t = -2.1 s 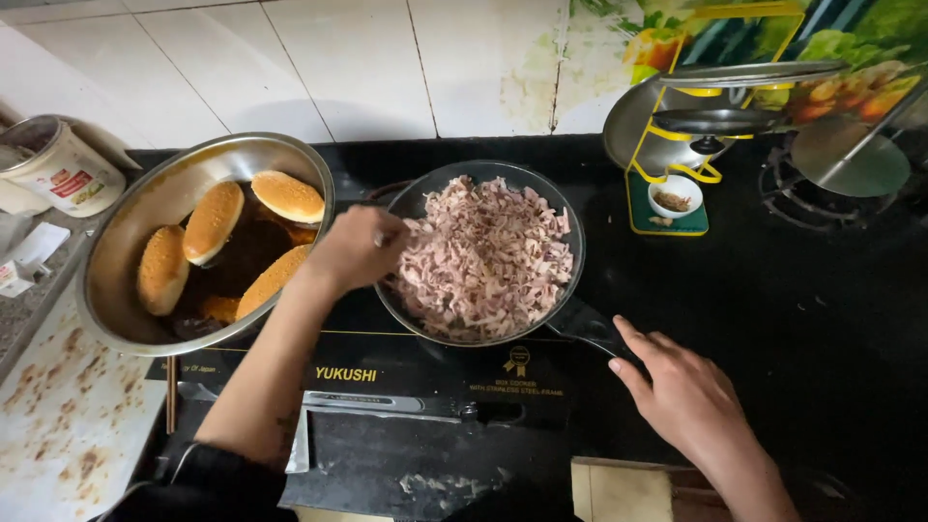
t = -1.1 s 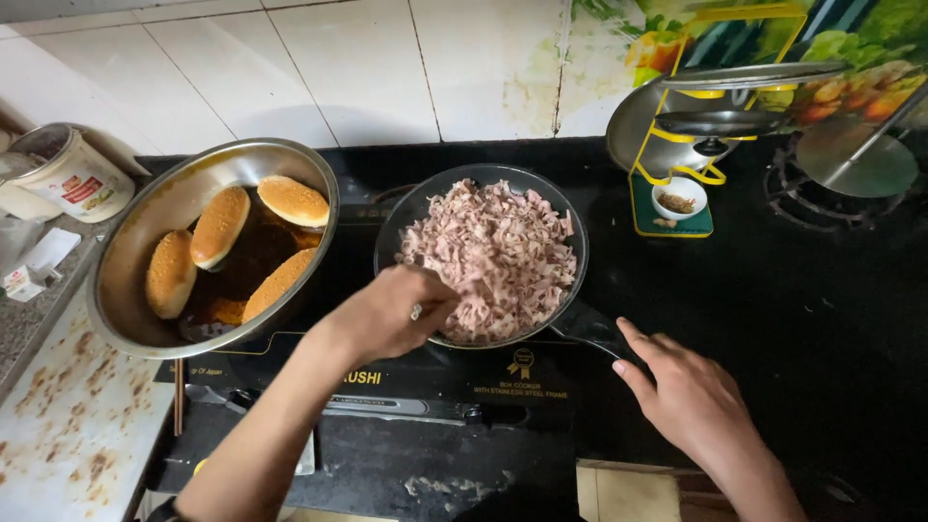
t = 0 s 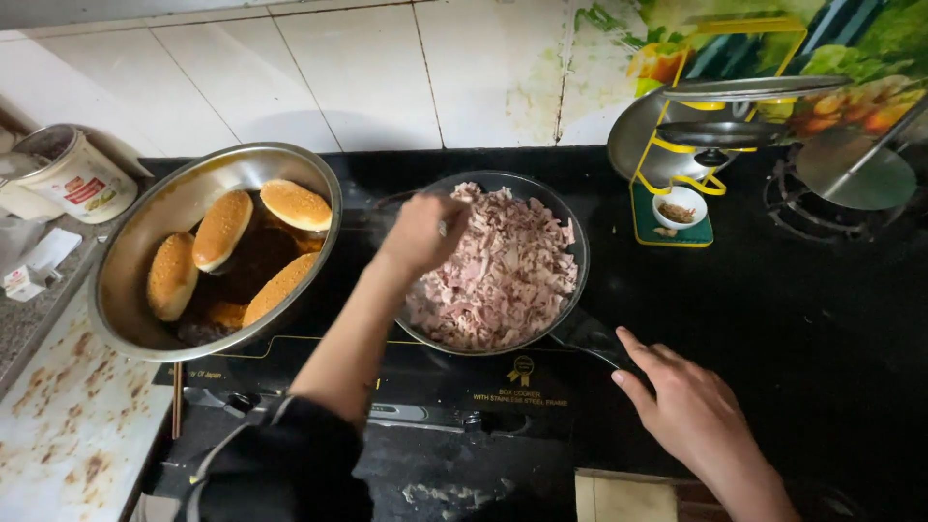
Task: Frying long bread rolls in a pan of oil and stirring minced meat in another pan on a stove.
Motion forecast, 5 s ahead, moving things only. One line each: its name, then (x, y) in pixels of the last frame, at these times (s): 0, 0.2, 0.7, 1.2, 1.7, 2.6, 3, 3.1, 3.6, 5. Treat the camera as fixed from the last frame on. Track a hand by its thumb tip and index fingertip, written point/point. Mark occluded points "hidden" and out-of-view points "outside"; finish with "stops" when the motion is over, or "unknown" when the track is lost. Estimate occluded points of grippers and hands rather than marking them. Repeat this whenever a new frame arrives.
pair of wooden chopsticks: (447, 228) (465, 271) (466, 241) (504, 291) (504, 288) (484, 295) (455, 291) (468, 283) (428, 272) (454, 296)
left hand: (467, 216)/(458, 242) (473, 272)/(473, 289) (472, 227)/(468, 245) (492, 288)/(505, 304) (503, 293)/(499, 309) (492, 295)/(487, 313) (474, 292)/(481, 302) (479, 283)/(486, 295) (438, 265)/(443, 279) (462, 302)/(465, 320)

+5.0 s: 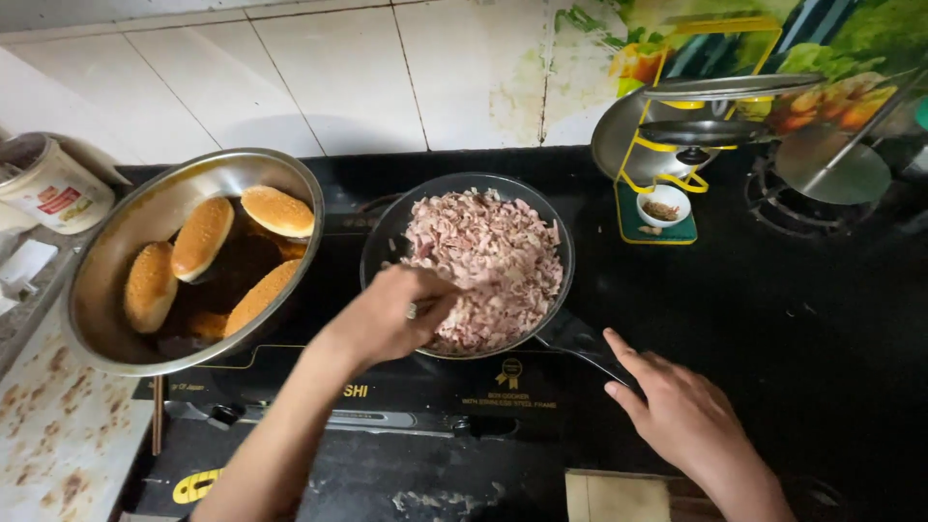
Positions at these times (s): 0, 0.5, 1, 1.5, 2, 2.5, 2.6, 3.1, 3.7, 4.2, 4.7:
pair of wooden chopsticks: (438, 297) (406, 293) (417, 297) (432, 289) (463, 254) (486, 300) (462, 265) (468, 317) (459, 372) (423, 397) (373, 416)
left hand: (446, 303)/(449, 322) (424, 289)/(415, 311) (430, 294)/(428, 304) (449, 291)/(446, 310) (455, 253)/(463, 272) (482, 300)/(485, 321) (473, 267)/(470, 284) (486, 330)/(476, 357) (482, 396)/(485, 382) (440, 407)/(457, 406) (354, 406)/(375, 396)

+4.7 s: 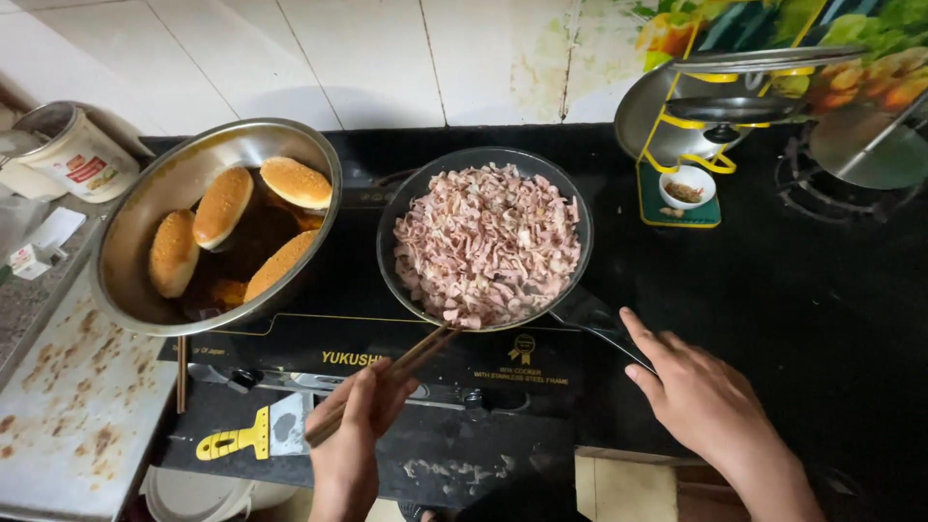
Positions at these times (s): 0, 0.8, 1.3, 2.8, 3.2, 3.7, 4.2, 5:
pair of wooden chopsticks: (387, 381) (421, 369) (417, 376) (465, 267) (450, 266) (430, 256) (427, 347) (582, 353)
left hand: (369, 370)/(389, 362) (425, 408)/(443, 383) (396, 435)/(440, 400) (480, 260)/(477, 282) (466, 263)/(468, 286) (455, 258)/(444, 286) (416, 405)/(424, 368) (572, 411)/(573, 381)
right hand: (632, 370)/(625, 311) (631, 372)/(623, 313) (629, 370)/(623, 312) (637, 369)/(634, 312) (638, 371)/(634, 313) (647, 378)/(649, 320) (627, 408)/(646, 350) outside

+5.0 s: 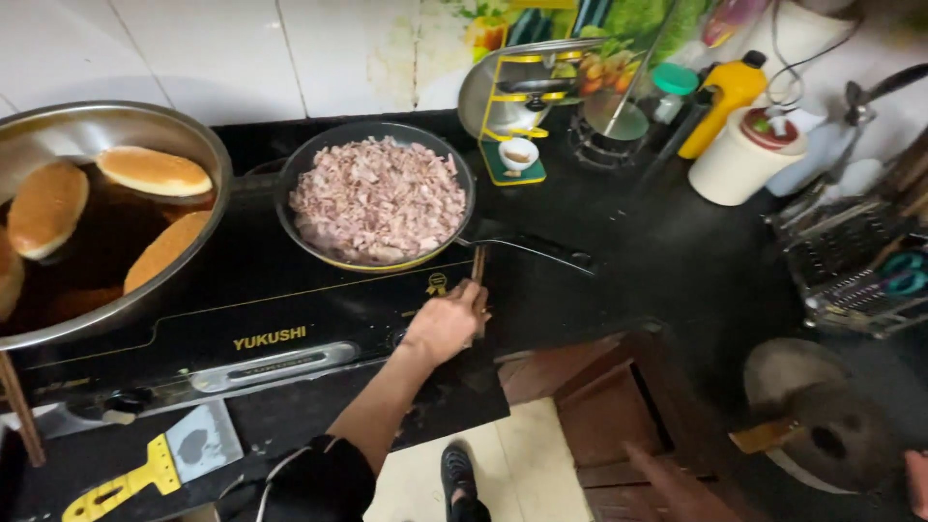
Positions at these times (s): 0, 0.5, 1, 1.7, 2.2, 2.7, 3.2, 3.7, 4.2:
pair of wooden chopsticks: (20, 409) (20, 409) (20, 409) (20, 409) (20, 409) (20, 409) outside outside outside
left hand: (487, 318)/(483, 295) (464, 416)/(470, 340) outside/(293, 452) outside/(101, 479) (86, 520)/(70, 491) (46, 479)/(17, 415) (35, 438)/(50, 399) outside outside
right hand: (627, 495)/(626, 440) (582, 472)/(577, 420) (247, 435)/(174, 459) outside/(45, 512) (138, 413)/(102, 450) (71, 426)/(55, 452) (76, 434)/(65, 445) (41, 451)/(37, 460) (96, 418)/(80, 434)

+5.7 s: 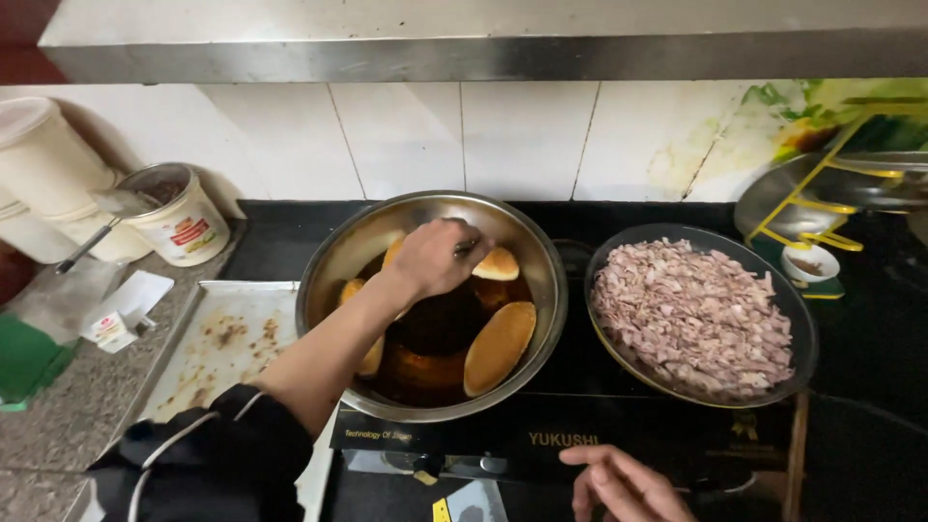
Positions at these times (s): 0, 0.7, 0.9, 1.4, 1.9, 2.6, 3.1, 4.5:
pair of wooden chopsticks: (465, 246) (393, 240) (396, 240) (388, 290) (411, 279) (413, 248) (421, 241) (403, 270)
long golden bread roll: (394, 254) (405, 278) (410, 271) (420, 264) (424, 250) (412, 242) (419, 231) (402, 217)
left hand: (494, 243)/(479, 261) (404, 229)/(387, 262) (416, 227)/(397, 257) (409, 308)/(395, 310) (435, 284)/(419, 283) (419, 285)/(415, 283) (427, 283)/(425, 270) (403, 302)/(415, 263)
right hand: (593, 465)/(561, 459) (580, 455)/(551, 447) (584, 460)/(556, 450) (572, 461)/(544, 451) (574, 470)/(545, 461) (593, 474)/(562, 464) (591, 473)/(560, 465) (558, 476)/(528, 481)

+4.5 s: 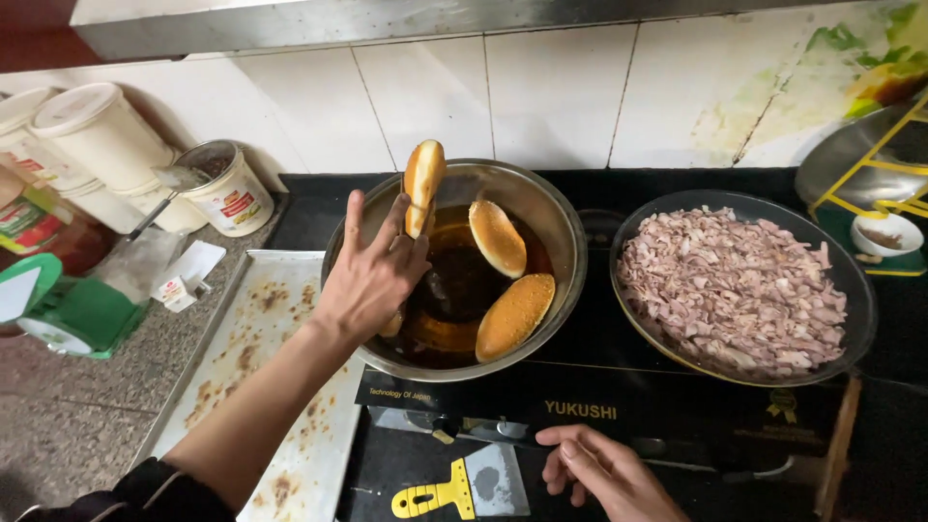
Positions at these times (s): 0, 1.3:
pair of wooden chopsticks: (416, 236) (397, 255)
long golden bread roll: (422, 186) (396, 201)
left hand: (414, 267)/(426, 229) (402, 284)/(410, 244)

